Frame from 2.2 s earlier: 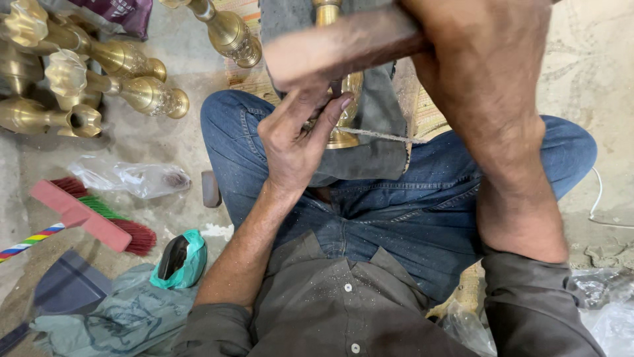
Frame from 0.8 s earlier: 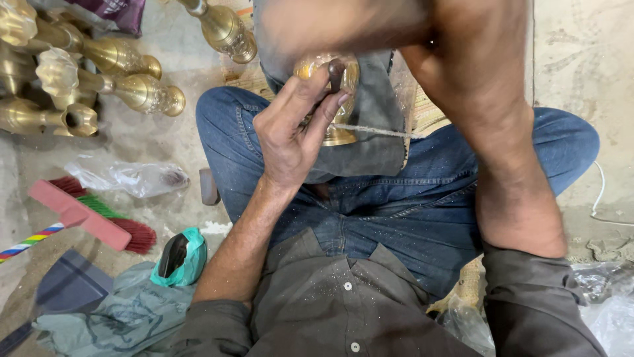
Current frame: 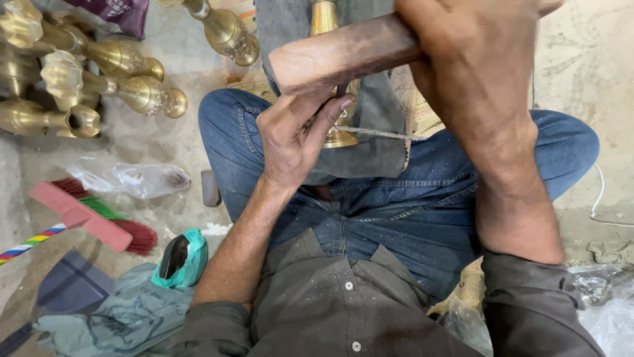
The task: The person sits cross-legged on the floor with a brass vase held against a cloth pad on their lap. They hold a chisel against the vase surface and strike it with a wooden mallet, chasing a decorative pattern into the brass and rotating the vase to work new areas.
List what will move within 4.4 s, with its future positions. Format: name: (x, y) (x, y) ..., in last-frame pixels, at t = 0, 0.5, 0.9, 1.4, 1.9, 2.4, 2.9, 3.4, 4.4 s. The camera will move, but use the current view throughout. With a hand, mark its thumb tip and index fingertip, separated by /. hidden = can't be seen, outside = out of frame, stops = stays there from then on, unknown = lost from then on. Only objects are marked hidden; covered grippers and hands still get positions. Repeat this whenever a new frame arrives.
wooden mallet: (374, 46) (382, 46) (380, 57) (392, 45) (384, 30) (357, 50) (368, 30) (402, 1) (516, 21)
dark metal chisel: (340, 90) (342, 93) (342, 94) (343, 96) (276, 87) (281, 84) (279, 74) (346, 18) (383, 53)
engraved brass vase: (337, 104) (337, 104) (337, 104) (337, 104) (337, 104) (326, 84) (331, 81) (334, 85) (334, 85)
left hand: (347, 103)/(338, 79) (345, 103)/(340, 78) (347, 106)/(343, 82) (343, 109)/(343, 85) (292, 94)/(293, 84) (291, 94)/(291, 84) (292, 83)/(285, 71) (358, 45)/(353, 3) (374, 76)/(391, 45)
right hand: (407, 30)/(409, 16) (412, 49)/(430, 39) (408, 40)/(414, 29) (427, 59)/(426, 31) (374, 55)/(396, 19) (349, 97)/(375, 51) (354, 75)/(380, 38) (394, 41)/(417, 2) (467, 21)/outside

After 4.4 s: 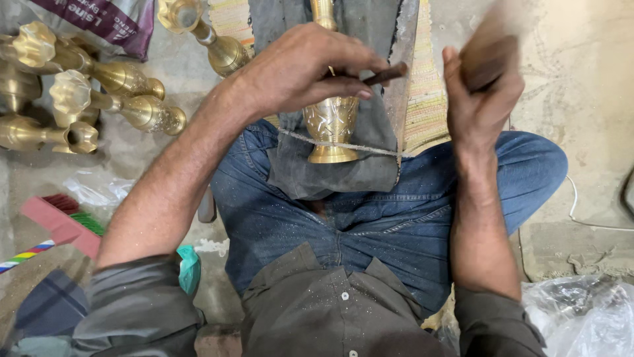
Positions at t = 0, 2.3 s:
wooden mallet: (489, 55) (339, 21)
dark metal chisel: (374, 79) (307, 71)
left hand: (367, 99)/(381, 72) (324, 81)/(313, 76)
right hand: (447, 53)/(498, 29) (435, 11)/(430, 2)

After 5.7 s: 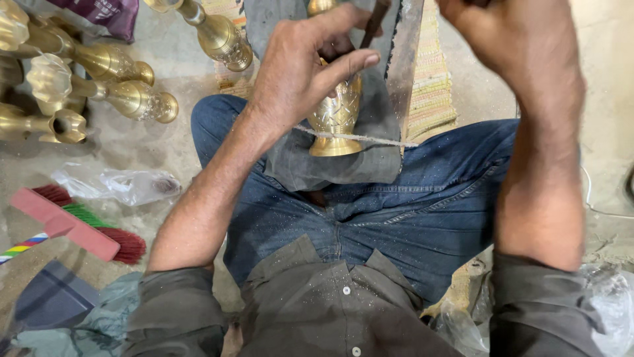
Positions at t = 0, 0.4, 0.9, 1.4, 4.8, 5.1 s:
wooden mallet: hidden (500, 13) (454, 21) (479, 50) hidden hidden
dark metal chisel: (369, 34) (368, 33) (379, 42) (390, 51) (347, 36) (346, 36)
left hand: (373, 57)/(367, 29) (372, 57)/(374, 23) (381, 64)/(387, 27) (385, 75)/(393, 43) (352, 63)/(343, 28) (353, 62)/(347, 26)
right hand: (457, 4)/(489, 17) (464, 2)/(491, 25) (466, 34)/(482, 16) (445, 53)/(458, 54) unknown

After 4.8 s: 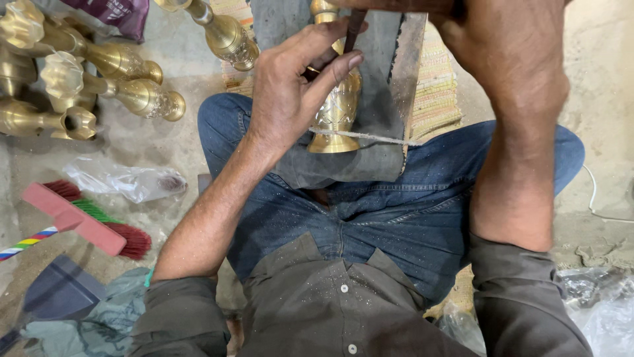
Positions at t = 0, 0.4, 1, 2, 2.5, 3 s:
dark metal chisel: (352, 36) (351, 36) (351, 40) (344, 40) (342, 39) (340, 43)
left hand: (357, 63)/(348, 29) (358, 62)/(352, 26) (357, 63)/(351, 25) (349, 65)/(351, 29) stops

